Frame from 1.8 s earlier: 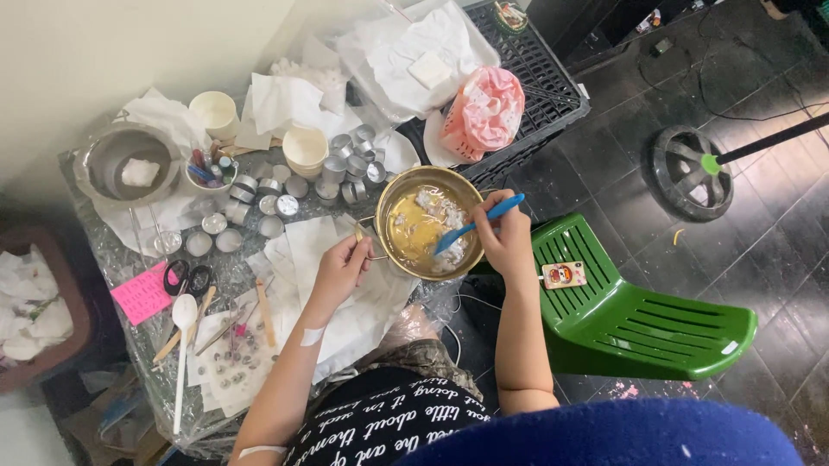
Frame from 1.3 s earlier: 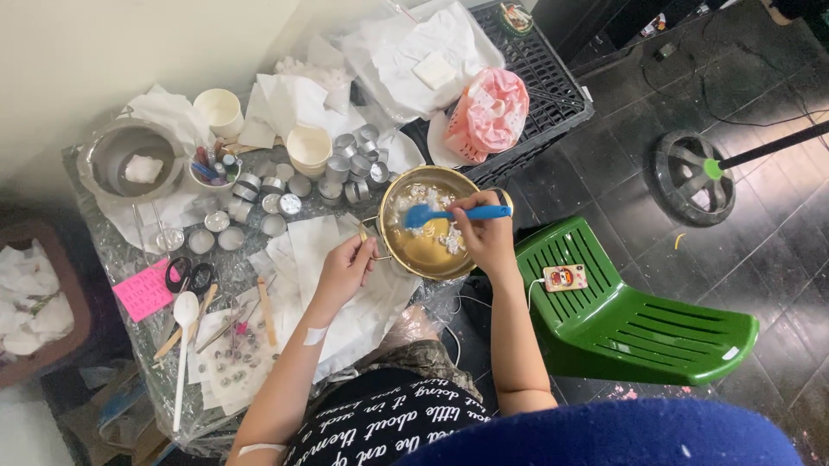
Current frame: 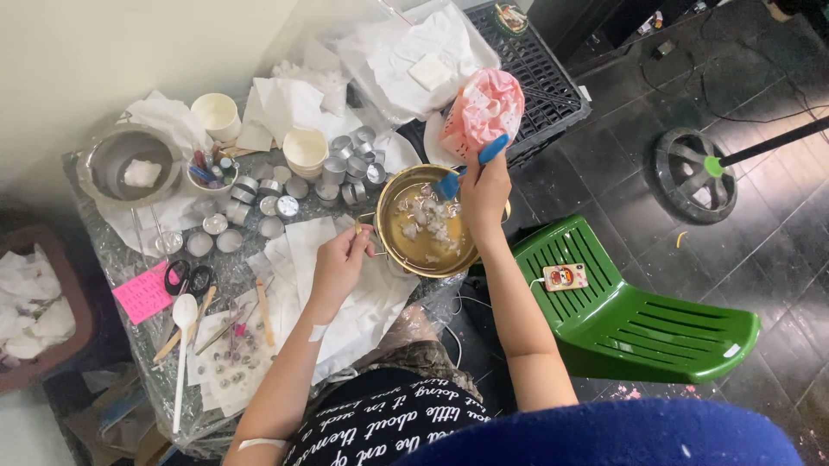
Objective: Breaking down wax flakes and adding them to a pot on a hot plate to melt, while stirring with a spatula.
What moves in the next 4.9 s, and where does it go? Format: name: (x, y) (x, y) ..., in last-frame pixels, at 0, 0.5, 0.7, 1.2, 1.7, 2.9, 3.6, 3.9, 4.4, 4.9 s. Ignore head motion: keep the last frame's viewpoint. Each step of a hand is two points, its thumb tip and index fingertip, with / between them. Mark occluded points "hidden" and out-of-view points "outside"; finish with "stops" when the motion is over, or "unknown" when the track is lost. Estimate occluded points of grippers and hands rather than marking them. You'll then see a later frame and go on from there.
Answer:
blue silicone spatula: (471, 166) (436, 159) (434, 166) (471, 168) (474, 186) (460, 180) (457, 194) (463, 204) (447, 233) (444, 242)
left hand: (366, 233)/(372, 231) (364, 228)/(369, 226) (364, 226)/(371, 225) (357, 212)/(365, 223) (355, 208)/(363, 222) (356, 199)/(362, 207) (352, 199)/(361, 210) stops
right hand: (473, 152)/(483, 149) (434, 150)/(439, 147) (433, 158)/(439, 155) (470, 167)/(467, 165) (472, 188)/(472, 182) (450, 190)/(453, 182) (445, 186)/(446, 173) (455, 187)/(450, 180) (448, 219)/(439, 234) (432, 247)/(436, 239)

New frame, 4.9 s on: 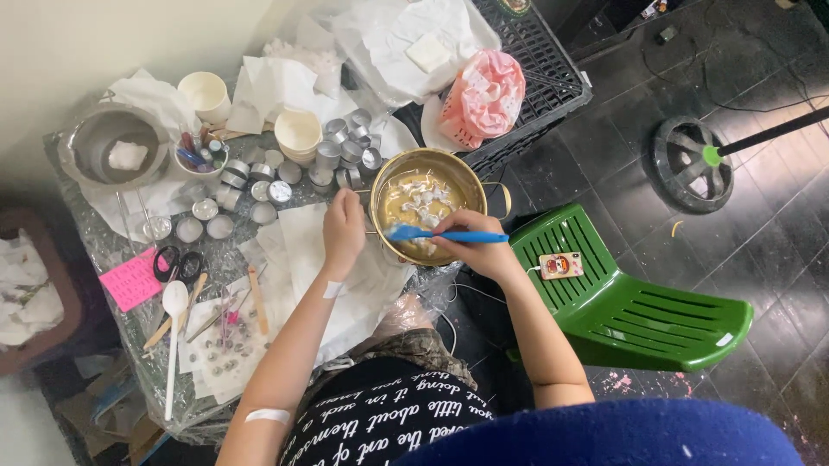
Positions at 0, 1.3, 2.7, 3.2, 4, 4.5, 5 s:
blue silicone spatula: (447, 236) (425, 191) (467, 173) (485, 186) (467, 190) (489, 185) (491, 161)
right hand: (434, 241)/(438, 233) (410, 183)/(417, 191) (460, 162)/(454, 169) (478, 182)/(475, 179) (462, 196)/(456, 186) (474, 192)/(477, 184) (474, 167)/(482, 163)

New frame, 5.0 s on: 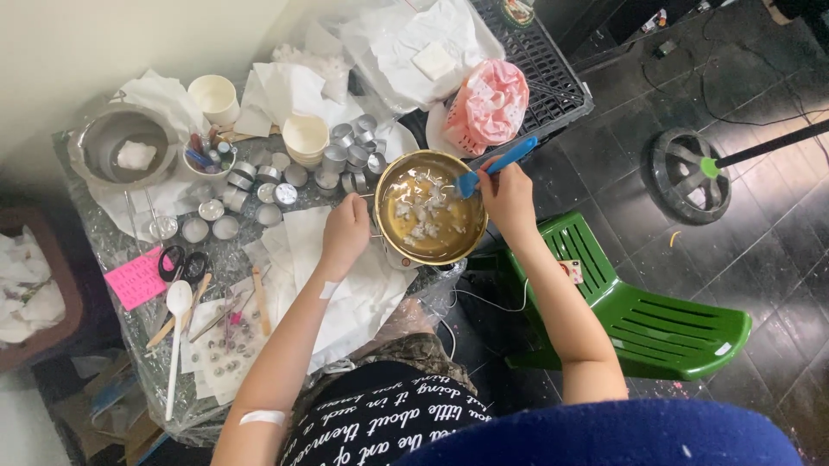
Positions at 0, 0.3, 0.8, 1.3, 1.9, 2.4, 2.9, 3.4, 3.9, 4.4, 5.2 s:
blue silicone spatula: (496, 166) (493, 160) (487, 161) (478, 152) (480, 148) (469, 149) (429, 154) (485, 199) (458, 226) (455, 242) (468, 229)
left hand: (360, 197)/(364, 212) (360, 198)/(363, 209) (361, 196)/(365, 209) (362, 195)/(367, 207) (361, 196)/(362, 207) (364, 196)/(365, 208) (362, 195)/(365, 208) (360, 197)/(369, 212) (361, 210)/(370, 222) (373, 224)/(386, 237) (367, 229)/(376, 238)
right hand: (479, 172)/(487, 168) (474, 170)/(485, 167) (472, 169)/(480, 165) (464, 163)/(477, 153) (466, 160)/(475, 145) (463, 161)/(470, 152) (424, 164)/(429, 156) (475, 196)/(469, 195) (449, 221)/(447, 216) (446, 246)/(446, 236) (458, 228)/(462, 228)

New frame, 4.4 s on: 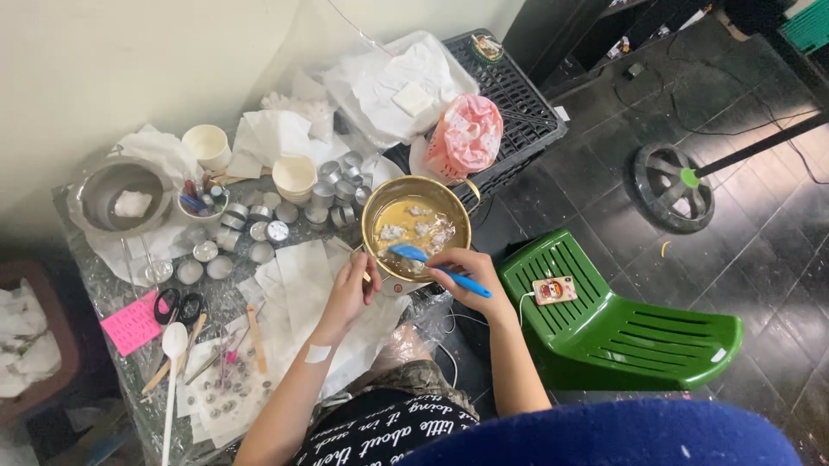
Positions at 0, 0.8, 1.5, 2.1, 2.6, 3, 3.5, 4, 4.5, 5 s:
blue silicone spatula: (440, 268) (452, 254) (438, 268) (448, 263) (439, 267) (440, 266) (438, 252) (445, 260) (435, 257) (445, 255)
right hand: (432, 272)/(432, 263) (442, 254)/(446, 254) (430, 268)/(435, 268) (438, 255)/(443, 263) (431, 255)/(432, 262) (432, 256)/(433, 262) (430, 251)/(433, 253) (433, 250)/(435, 257) (426, 254)/(429, 256) (435, 246)/(436, 252)

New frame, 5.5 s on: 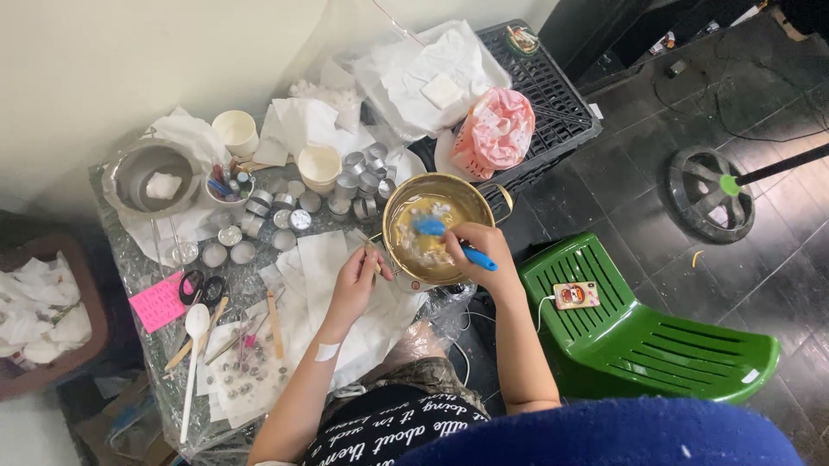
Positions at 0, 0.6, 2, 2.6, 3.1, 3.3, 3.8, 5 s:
blue silicone spatula: (455, 242) (463, 249) (463, 245) (486, 233) (438, 220) (436, 216) (453, 214) (475, 220)
right hand: (450, 236)/(450, 241) (455, 238)/(454, 244) (460, 239)/(459, 244) (477, 210)/(473, 228) (418, 200)/(430, 218) (415, 196)/(426, 212) (449, 184)/(441, 197) (477, 187)/(468, 211)

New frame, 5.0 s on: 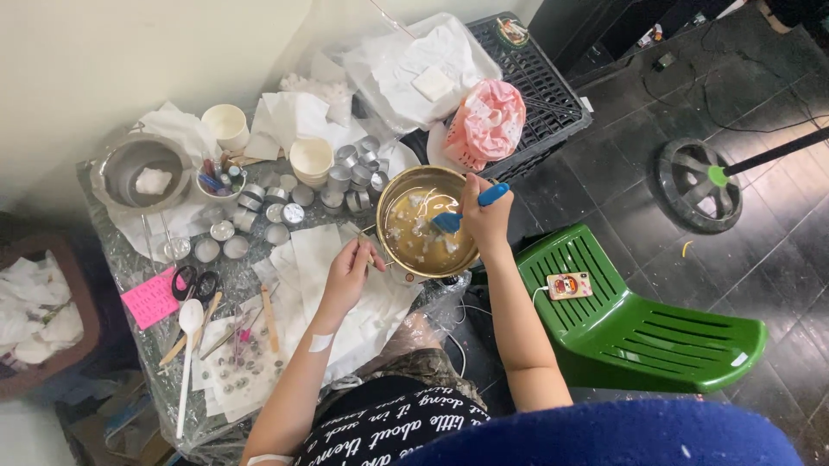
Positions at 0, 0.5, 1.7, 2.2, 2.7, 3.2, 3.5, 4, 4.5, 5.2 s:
blue silicone spatula: (470, 207) (486, 222) (491, 229) (495, 229) (488, 236) (479, 223) (468, 218) stops
left hand: (368, 246)/(375, 255) (367, 245)/(375, 253) (365, 252)/(370, 247) (451, 289)/(458, 275) (452, 280)/(454, 263) (454, 282)/(456, 266) (457, 292)/(459, 285) (397, 289)/(367, 211) (404, 286)/(381, 213) (402, 290)/(378, 216)
right hand: (471, 174)/(463, 199) (487, 194)/(478, 214) (487, 222)/(495, 224) (503, 225)/(506, 230) (493, 230)/(497, 235) (514, 213)/(510, 204) (499, 205)/(496, 182) stops

